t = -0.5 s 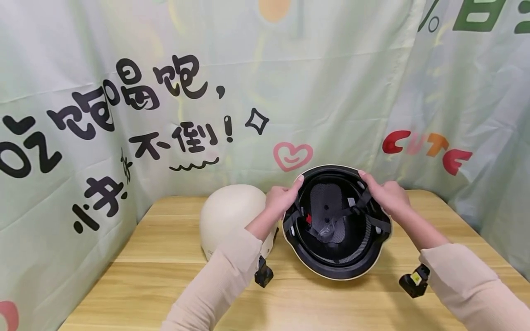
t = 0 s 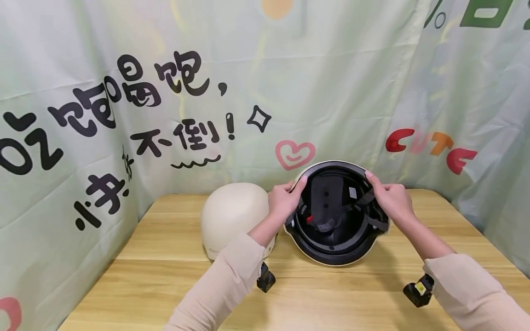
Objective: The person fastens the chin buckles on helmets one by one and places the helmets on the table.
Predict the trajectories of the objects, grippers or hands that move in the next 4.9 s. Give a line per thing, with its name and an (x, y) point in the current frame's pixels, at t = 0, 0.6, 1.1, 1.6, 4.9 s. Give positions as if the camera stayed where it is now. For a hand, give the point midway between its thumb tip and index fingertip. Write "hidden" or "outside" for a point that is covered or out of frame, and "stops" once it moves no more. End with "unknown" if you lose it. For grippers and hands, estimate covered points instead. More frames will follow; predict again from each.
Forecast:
cream helmet with black lining: (335, 213) (336, 208) (339, 193) (341, 188) (343, 231)
left hand: (308, 180) (306, 179) (311, 183) (313, 190) (310, 241)

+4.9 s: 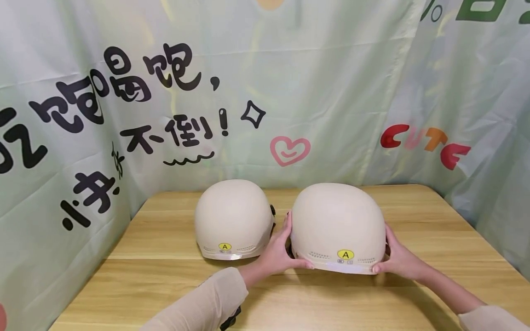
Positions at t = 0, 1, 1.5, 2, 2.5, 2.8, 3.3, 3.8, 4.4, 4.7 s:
cream helmet with black lining: (338, 228) (338, 231) (338, 232) (338, 231) (339, 229) (338, 229) (338, 227) (340, 224) (344, 222) (346, 220)
left hand: (305, 239) (307, 242) (307, 242) (308, 240) (309, 242) (311, 243) (313, 239) (316, 237) (321, 234) unknown

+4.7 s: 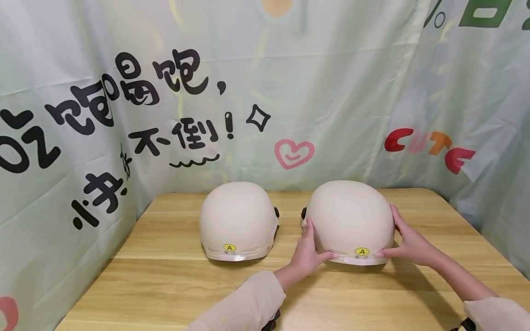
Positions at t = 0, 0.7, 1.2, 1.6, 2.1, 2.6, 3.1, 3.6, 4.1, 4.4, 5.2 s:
cream helmet with black lining: (238, 222) (238, 222) (238, 222) (238, 222) (238, 222) (238, 222) (238, 221) (238, 221) (238, 221) (238, 220) (237, 208)
right hand: (389, 226) (378, 216) (348, 216) (331, 214) (311, 216) (285, 229) (273, 235) (270, 236) (271, 236) (271, 235) (273, 221)

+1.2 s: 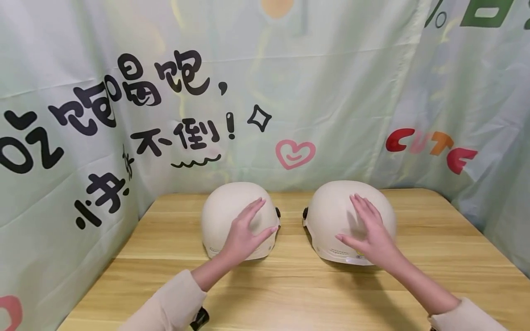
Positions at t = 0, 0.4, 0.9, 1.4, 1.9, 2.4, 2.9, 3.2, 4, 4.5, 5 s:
cream helmet with black lining: (239, 222) (239, 222) (239, 222) (239, 222) (239, 221) (239, 221) (239, 221) (239, 220) (238, 208) (237, 200) (237, 193)
left hand: (275, 215) (250, 216) (218, 217) (206, 226) (210, 232) (208, 233) (210, 235) (209, 234) (205, 220) (203, 207) (202, 196)
right hand: (350, 217) (332, 215) (312, 216) (286, 229) (274, 235) (271, 236) (272, 236) (272, 235) (275, 221) (275, 209) (276, 202)

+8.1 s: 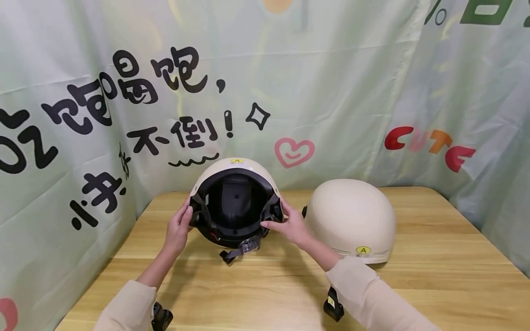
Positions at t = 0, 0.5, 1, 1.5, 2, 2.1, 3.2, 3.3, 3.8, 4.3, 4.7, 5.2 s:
cream helmet with black lining: (235, 202) (238, 213) (234, 214) (233, 214) (230, 215) (231, 215) (232, 213) (232, 213) (233, 213) (238, 213) stops
left hand: (194, 203) (196, 204) (195, 201) (194, 199) (193, 205) (194, 205) (215, 207) (217, 208) (221, 217) (230, 225) stops
right hand: (273, 207) (274, 212) (271, 213) (274, 206) (271, 201) (273, 201) (271, 199) (271, 200) (273, 195) (276, 190) stops

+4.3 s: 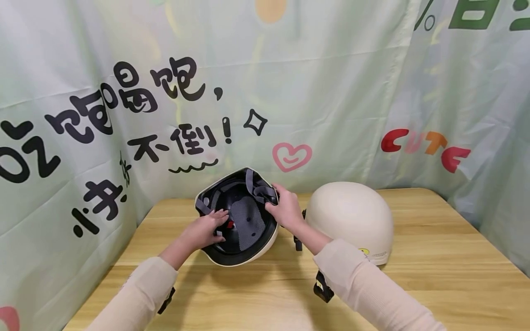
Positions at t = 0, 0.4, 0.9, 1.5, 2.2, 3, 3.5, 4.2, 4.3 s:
left hand: (229, 229) (230, 231) (230, 229) (229, 228) (229, 232) (230, 233) (229, 218) (230, 210) (231, 211)
right hand: (273, 193) (272, 192) (270, 191) (263, 192) (259, 193) (264, 195) (271, 196) (280, 203) (281, 203)

